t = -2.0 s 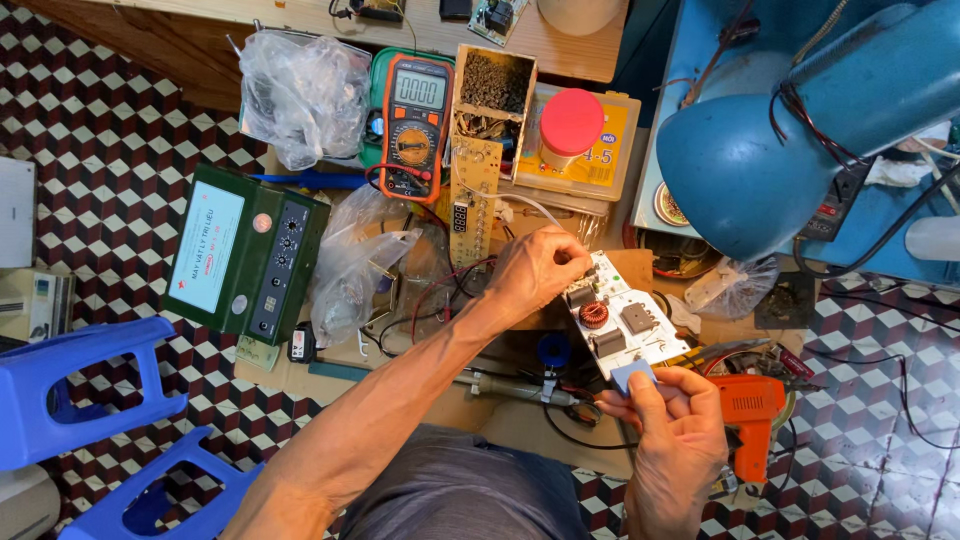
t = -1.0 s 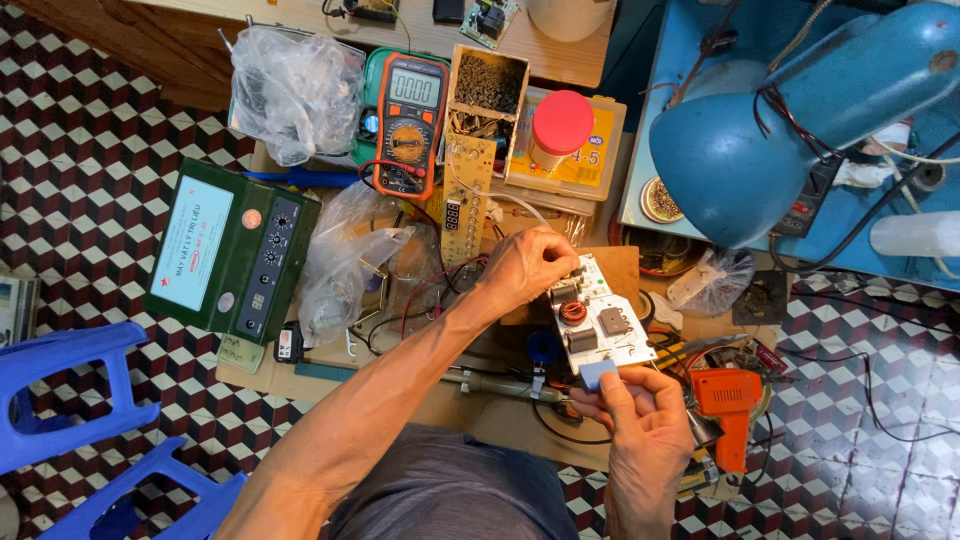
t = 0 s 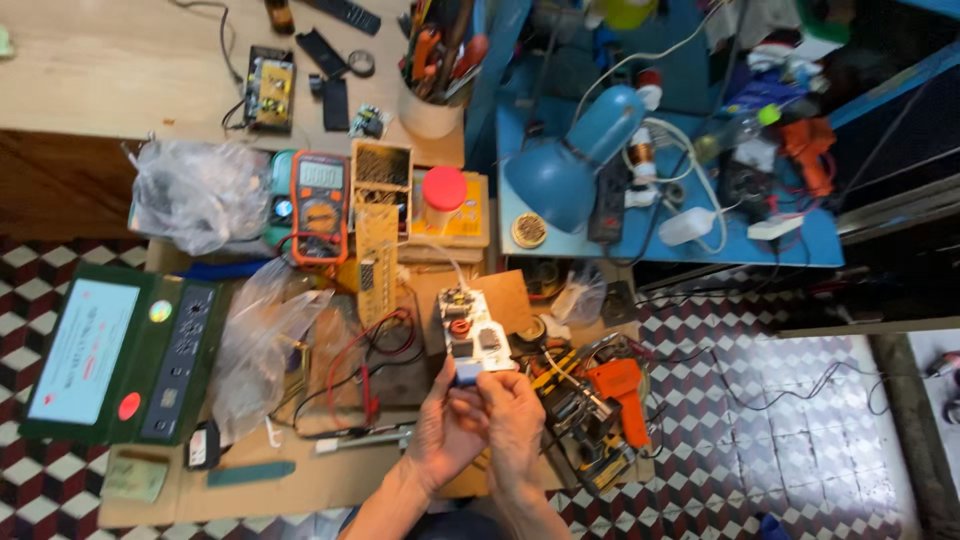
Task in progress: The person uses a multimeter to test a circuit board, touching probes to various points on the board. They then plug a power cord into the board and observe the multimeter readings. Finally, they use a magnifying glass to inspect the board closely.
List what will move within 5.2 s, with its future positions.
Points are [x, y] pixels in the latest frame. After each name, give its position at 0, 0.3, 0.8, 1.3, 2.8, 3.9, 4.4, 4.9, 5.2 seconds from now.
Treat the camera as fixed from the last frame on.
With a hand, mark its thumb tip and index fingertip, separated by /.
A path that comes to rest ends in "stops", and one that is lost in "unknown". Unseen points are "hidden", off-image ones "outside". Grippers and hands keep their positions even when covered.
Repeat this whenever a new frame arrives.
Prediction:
black-rimmed magnifying glass: [531, 328] [531, 328] [531, 328] [531, 328] [543, 357] [531, 320] [539, 318] [555, 305] [553, 304]
long tan display board: [377, 262] [377, 262] [376, 268] [392, 272] [394, 261] [391, 263] [391, 260] [406, 258] [408, 256]
left hand: [443, 360]/[470, 373] [421, 361]/[489, 362] [449, 391]/[405, 351] [500, 375]/[434, 333] [507, 351]/[434, 311] [501, 367]/[429, 320] [498, 364]/[425, 316] [502, 369]/[437, 314] [495, 373]/[434, 318]
right hand: [486, 375]/[484, 379] [470, 372]/[470, 375] [465, 367]/[462, 374] [478, 378]/[470, 381] [580, 382]/[581, 393] [557, 365]/[549, 363] [558, 368]/[548, 358] [561, 352]/[548, 352] [561, 353]/[548, 353]

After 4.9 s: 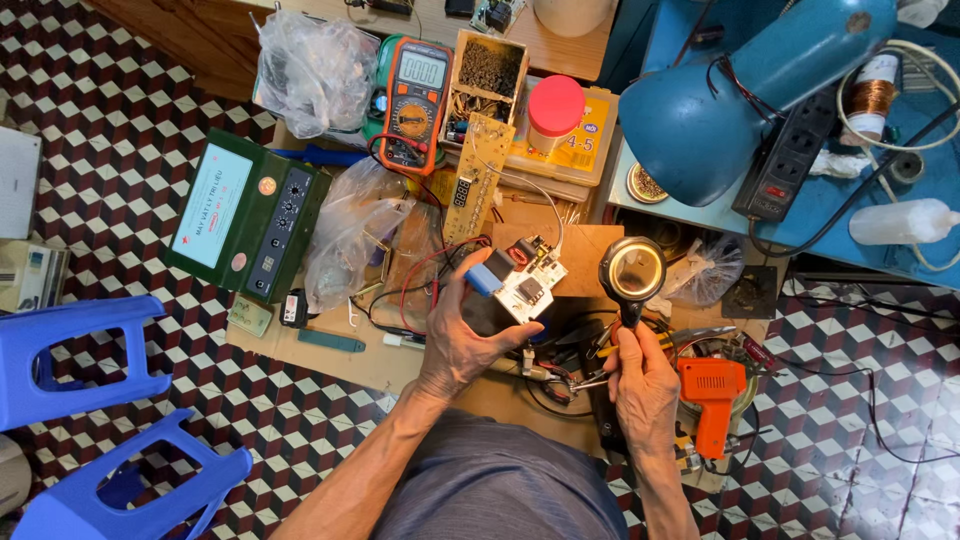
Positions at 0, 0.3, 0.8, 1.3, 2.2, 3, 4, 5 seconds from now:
long tan display board: [475, 180] [479, 178] [475, 175] [461, 177] [455, 183] [458, 183] [469, 179] [469, 181]
left hand: [539, 333]/[484, 251] [531, 334]/[480, 254] [515, 337]/[466, 258] stops

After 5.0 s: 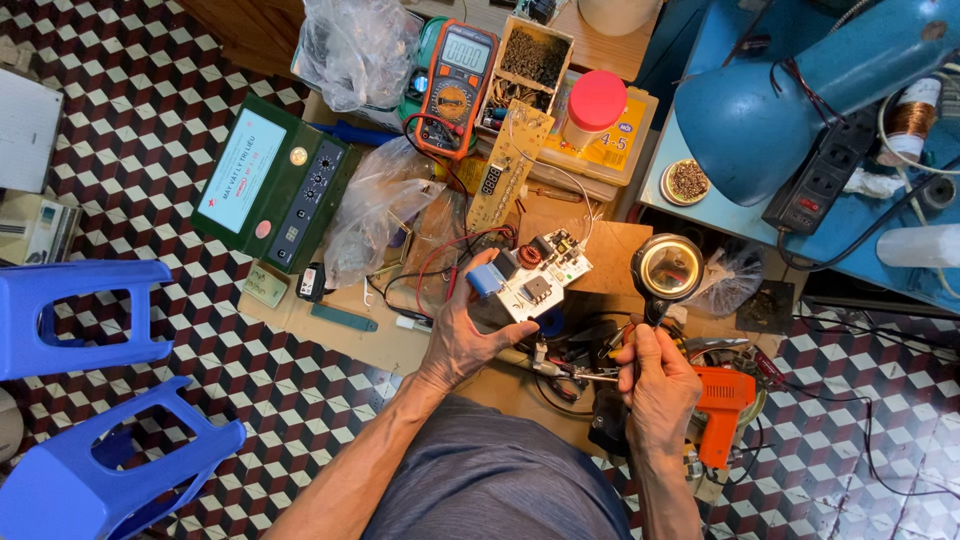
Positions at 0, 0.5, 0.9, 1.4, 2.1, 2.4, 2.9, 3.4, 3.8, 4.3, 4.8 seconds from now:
black-rimmed magnifying glass: [666, 274] [667, 275] [668, 278] [624, 270] [580, 281] stops
left hand: [533, 333]/[492, 252] [537, 336]/[496, 251] [536, 341]/[496, 256] [542, 348]/[502, 260] [553, 352]/[507, 268] stops
right hand: [647, 331]/[628, 326] [646, 331]/[629, 327] [647, 334]/[629, 335] [616, 329]/[604, 327] [586, 338]/[583, 319] stops

